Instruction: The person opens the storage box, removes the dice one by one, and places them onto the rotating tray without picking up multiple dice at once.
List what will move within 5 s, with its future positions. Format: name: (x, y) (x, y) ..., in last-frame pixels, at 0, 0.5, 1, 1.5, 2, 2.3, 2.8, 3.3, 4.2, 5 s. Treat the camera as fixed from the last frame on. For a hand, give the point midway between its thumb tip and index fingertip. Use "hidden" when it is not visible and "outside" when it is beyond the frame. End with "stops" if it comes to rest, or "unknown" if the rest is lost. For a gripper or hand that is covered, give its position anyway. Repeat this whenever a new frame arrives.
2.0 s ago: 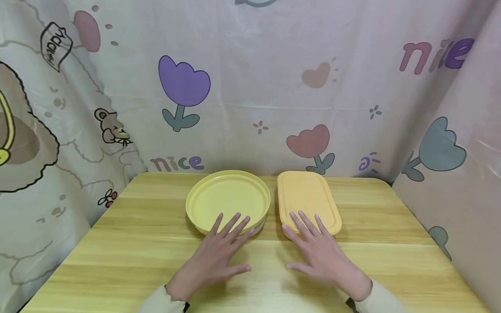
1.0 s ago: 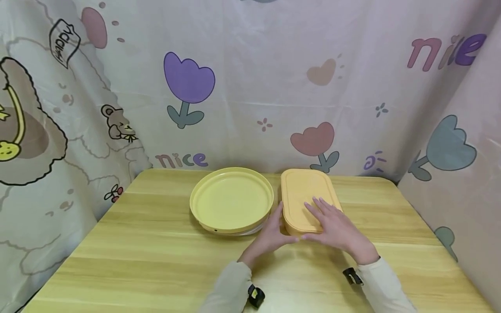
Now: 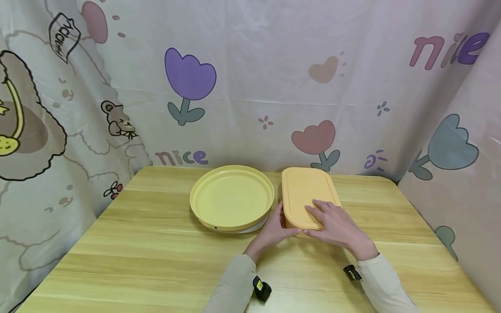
orange rectangular box lid: (311, 197) (312, 194) (314, 194) (314, 189) (319, 176) (329, 170) (355, 168) (378, 186) (363, 204) (358, 205)
right hand: (302, 221) (307, 215) (313, 214) (316, 212) (328, 201) (342, 195) (372, 192) (395, 199) (382, 221) (370, 210)

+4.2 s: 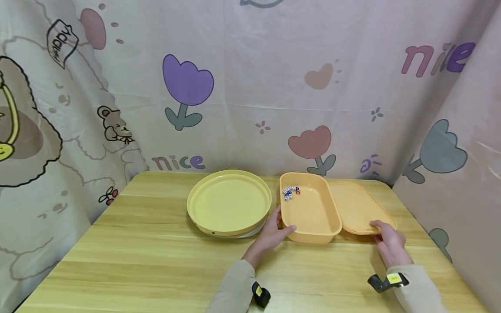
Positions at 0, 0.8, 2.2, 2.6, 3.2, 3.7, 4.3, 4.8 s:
left hand: (283, 217) (286, 216) (234, 235) stops
right hand: (378, 224) (366, 213) (309, 207) (308, 208) (297, 180) (296, 179) (296, 191) (292, 196)

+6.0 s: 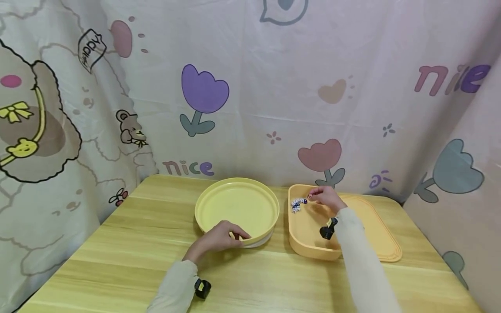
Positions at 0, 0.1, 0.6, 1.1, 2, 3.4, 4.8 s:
red die: (310, 197) (311, 192) (309, 187) (298, 193) (270, 208) (254, 229) (254, 229)
right hand: (305, 198) (306, 195) (304, 190) (294, 195) (264, 212) (255, 219) (281, 179)

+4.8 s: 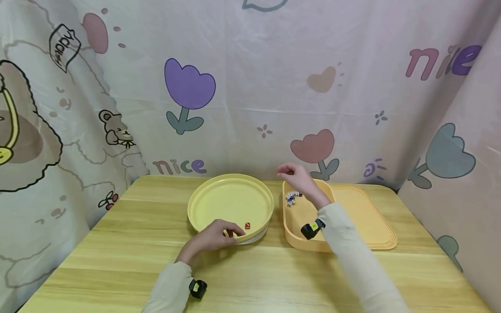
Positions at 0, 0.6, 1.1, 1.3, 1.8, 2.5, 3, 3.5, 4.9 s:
dark blue die: (301, 194) (301, 194) (301, 194) (300, 194) (301, 195) (302, 185) (303, 175) (303, 171) (261, 201)
right hand: (273, 174) (294, 181) (297, 192) (298, 196) (298, 199) (297, 190) (300, 178) (299, 175) (254, 205)

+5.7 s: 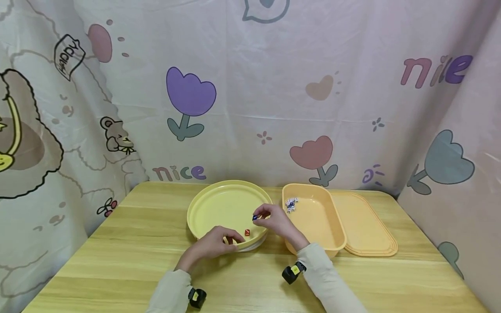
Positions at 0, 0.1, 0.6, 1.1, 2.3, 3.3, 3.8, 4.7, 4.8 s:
dark blue die: (255, 217) (255, 217) (253, 230) stops
right hand: (249, 221) (249, 221) (250, 218) (250, 217) (266, 186) (295, 194) (294, 203) (292, 202) (291, 199)

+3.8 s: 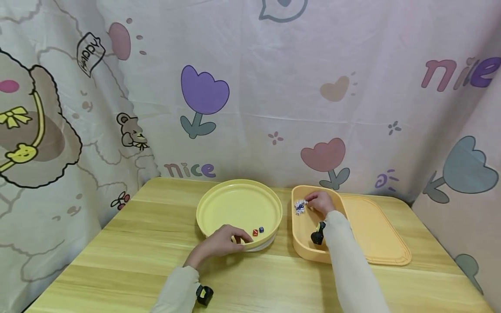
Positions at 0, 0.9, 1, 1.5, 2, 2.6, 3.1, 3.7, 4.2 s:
white die: (305, 202) (303, 200) (303, 199) (307, 188) (309, 184) (305, 190) (297, 197) (275, 205) (268, 214)
right hand: (303, 205) (302, 204) (301, 201) (303, 191) (306, 187) (301, 194) (293, 200) (270, 209) (261, 217)

